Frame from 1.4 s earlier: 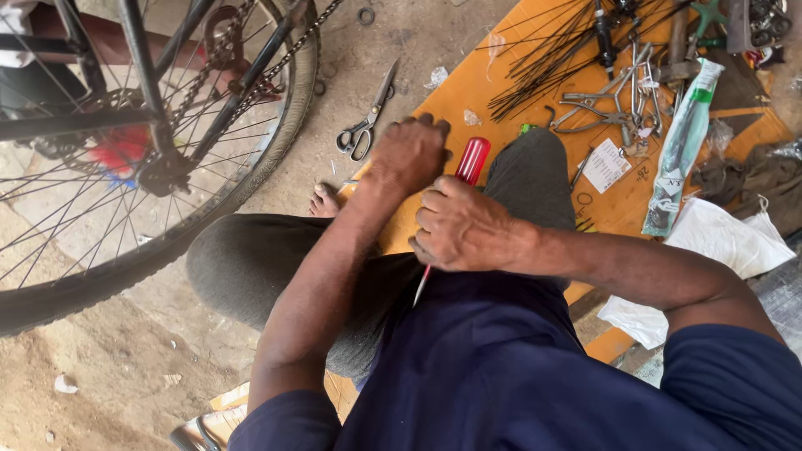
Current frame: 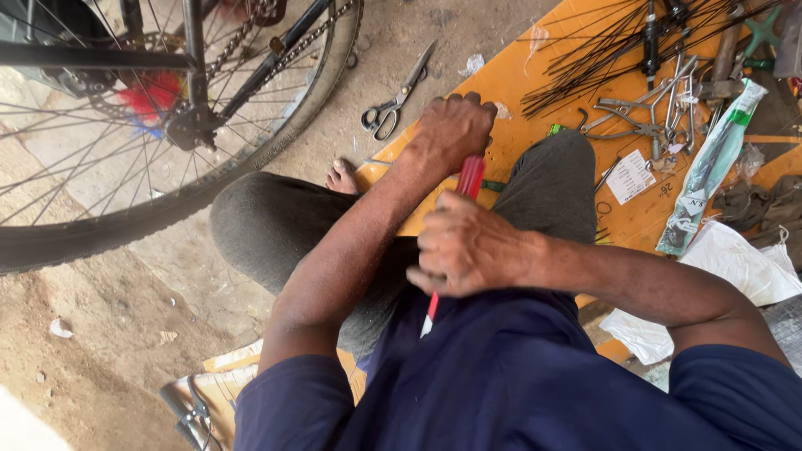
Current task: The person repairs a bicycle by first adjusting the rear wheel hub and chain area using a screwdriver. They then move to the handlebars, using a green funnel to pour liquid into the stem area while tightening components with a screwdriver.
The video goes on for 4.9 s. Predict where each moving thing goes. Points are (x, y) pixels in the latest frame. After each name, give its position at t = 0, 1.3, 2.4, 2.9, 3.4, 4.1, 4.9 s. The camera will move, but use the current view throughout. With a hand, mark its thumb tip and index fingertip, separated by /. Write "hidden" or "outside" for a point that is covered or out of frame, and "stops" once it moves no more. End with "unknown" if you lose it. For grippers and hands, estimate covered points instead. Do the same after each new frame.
red-handled screwdriver: (456, 225) (451, 225) (506, 139) (473, 108) (498, 140) (507, 98) (497, 121)
left hand: (483, 137)/(478, 120) (483, 131)/(476, 112) (507, 94)/(490, 92) (477, 50)/(475, 51) (485, 90)/(478, 63) (515, 82)/(495, 90) (517, 84)/(504, 84)
right hand: (414, 277)/(452, 264) (408, 269)/(440, 259) (499, 112)/(491, 144) (471, 135)/(461, 120) (501, 162)/(504, 149) (508, 148)/(520, 119) (474, 178)/(478, 154)

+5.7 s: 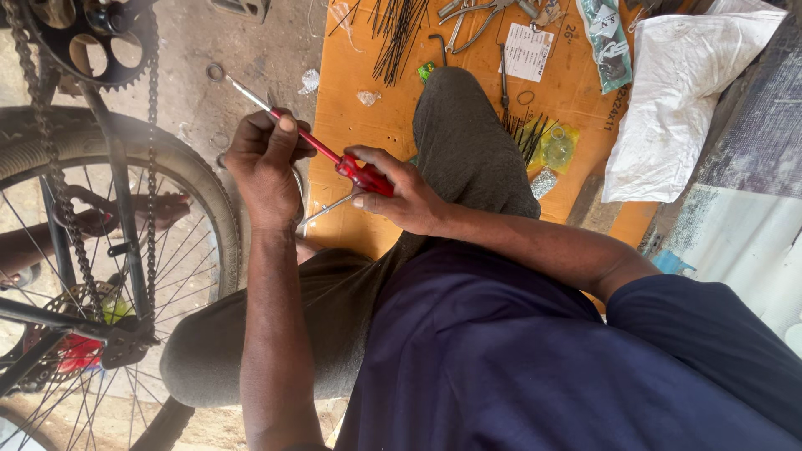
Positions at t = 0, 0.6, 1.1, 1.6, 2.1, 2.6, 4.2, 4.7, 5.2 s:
red-handled screwdriver: (321, 148) (305, 155) (286, 164) (298, 146) (301, 156) (308, 169) (323, 210) (322, 205) (331, 189)
left hand: (286, 116)/(289, 118) (305, 147)/(315, 151) (278, 131)/(289, 138) (297, 114)/(309, 120) (265, 120)/(298, 124) (273, 127)/(299, 124) (323, 135)/(330, 137) (325, 122)/(331, 125) (334, 102)/(340, 106)
right hand: (354, 200)/(346, 152) (338, 224)/(330, 171) (314, 217)/(305, 159) (324, 202)/(321, 147) (331, 165)/(309, 201) (315, 210)/(328, 209) unknown

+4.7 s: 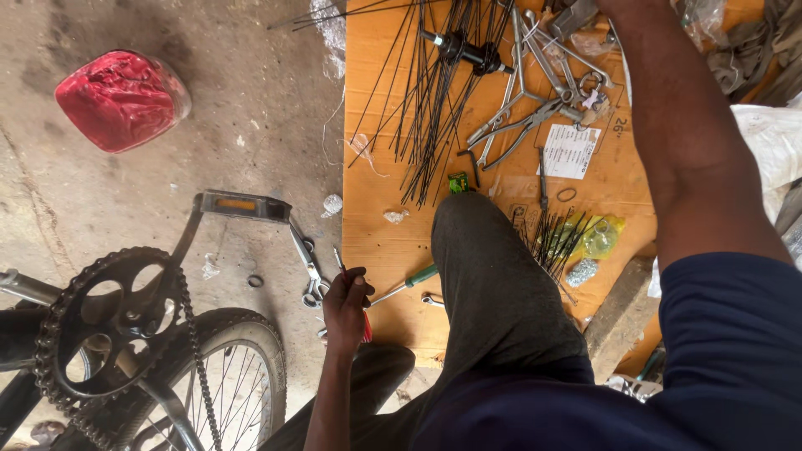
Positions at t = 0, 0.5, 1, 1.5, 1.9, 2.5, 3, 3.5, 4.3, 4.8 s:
red-handled screwdriver: (356, 301) (363, 286) (392, 243) (418, 288) (380, 282) stops
green-handled screwdriver: hidden (612, 25) (560, 194) (569, 251) (537, 209) (528, 208) outside outside outside outside
left hand: (360, 278)/(365, 271) (369, 267)/(374, 261) (401, 293)/(395, 275) (449, 419)/(432, 389) (435, 409)/(418, 388) (448, 439)/(437, 410) outside outside outside unknown

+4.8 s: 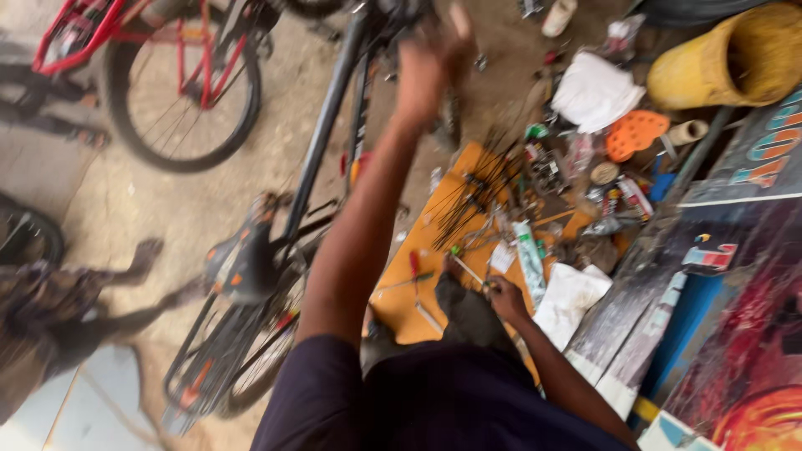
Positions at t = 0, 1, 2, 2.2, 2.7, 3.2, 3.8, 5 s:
green-handled screwdriver: (477, 277) (553, 287) (535, 271) (511, 260) (446, 265) (394, 285) (379, 301) outside
black bicycle: (320, 144) (365, 111) (293, 258) (267, 280) (184, 381) outside (243, 390) outside
left hand: (463, 59)/(452, 67) outside (470, 231)/(466, 231) (421, 272)/(414, 280) (295, 411)/(290, 419) outside outside outside
right hand: (482, 285)/(483, 275) (544, 286)/(542, 281) (524, 275)/(525, 265) (508, 265)/(510, 256) (451, 272)/(450, 261) (408, 291)/(401, 278) (391, 301)/(382, 292) outside

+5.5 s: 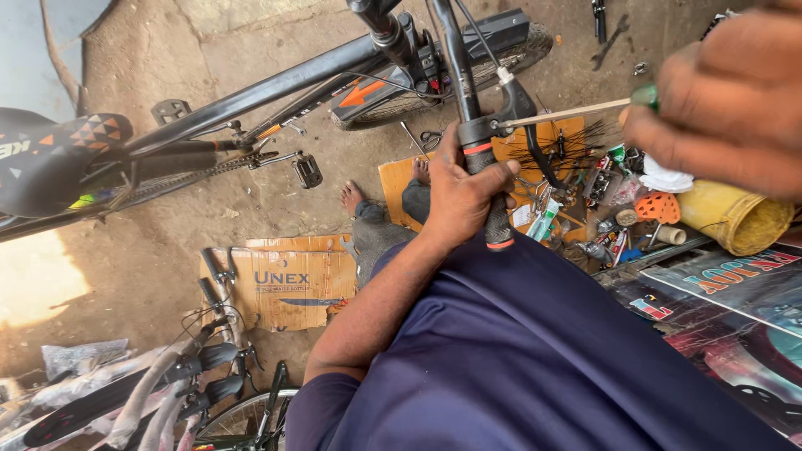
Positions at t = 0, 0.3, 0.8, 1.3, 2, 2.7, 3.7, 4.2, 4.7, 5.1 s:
green-handled screwdriver: (614, 104) (610, 94) (604, 133) (591, 94) hidden hidden hidden hidden hidden hidden
black bicycle: (282, 90) (271, 95) (261, 94) (298, 95) (432, 33) (381, 59) (334, 46) (347, 68) (353, 49) (343, 66)
left hand: (514, 165)/(491, 123) (510, 171)/(492, 128) (503, 182)/(487, 132) (495, 173)/(478, 134) (455, 147)/(443, 139) (454, 152)/(442, 138) (470, 164)/(466, 144) (480, 156)/(475, 136) (463, 161)/(461, 143) (460, 153)/(462, 134)
right hand: (715, 117)/(658, 112) (682, 111)/(636, 92) (647, 162)/(621, 138) (544, 58)/(552, 17) (729, 154)/(636, 175) (697, 181)/(625, 172) (664, 230)/(616, 174) (751, 146)/(630, 139) (667, 198)/(630, 188) (631, 102)/(611, 115)

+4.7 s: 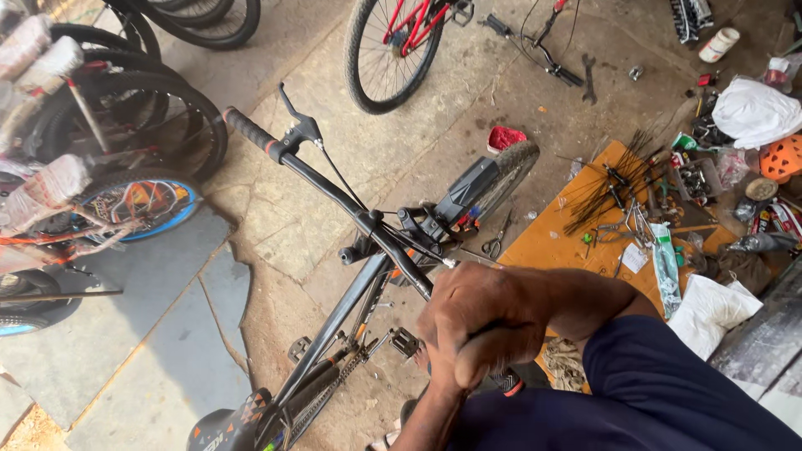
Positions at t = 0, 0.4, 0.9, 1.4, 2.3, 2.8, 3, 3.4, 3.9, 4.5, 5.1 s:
green-handled screwdriver: hidden hidden (648, 326) (696, 310) outside outside (790, 333) (656, 373) (672, 384) (656, 392) (662, 396)
black bicycle: (355, 294) (352, 311) (351, 329) (379, 331) (450, 317) (444, 304) (431, 316) (417, 325) (424, 327) (445, 329) (438, 340)
left hand: (471, 314)/(464, 298) (461, 313)/(458, 294) (472, 314)/(475, 292) (478, 329)/(510, 308) (473, 323)/(460, 302) (467, 339)/(478, 299) (475, 336)/(488, 297) (484, 349)/(515, 300) (482, 338)/(507, 302) (479, 333)/(513, 304) (470, 333)/(491, 314)
right hand: (469, 383)/(478, 363) (437, 321)/(443, 323) outside/(763, 347) (722, 276)/(704, 284) outside outside (776, 315)/(768, 323) (664, 349)/(656, 347) (668, 386)/(663, 389) (637, 377)/(633, 377) (640, 378)/(642, 382)

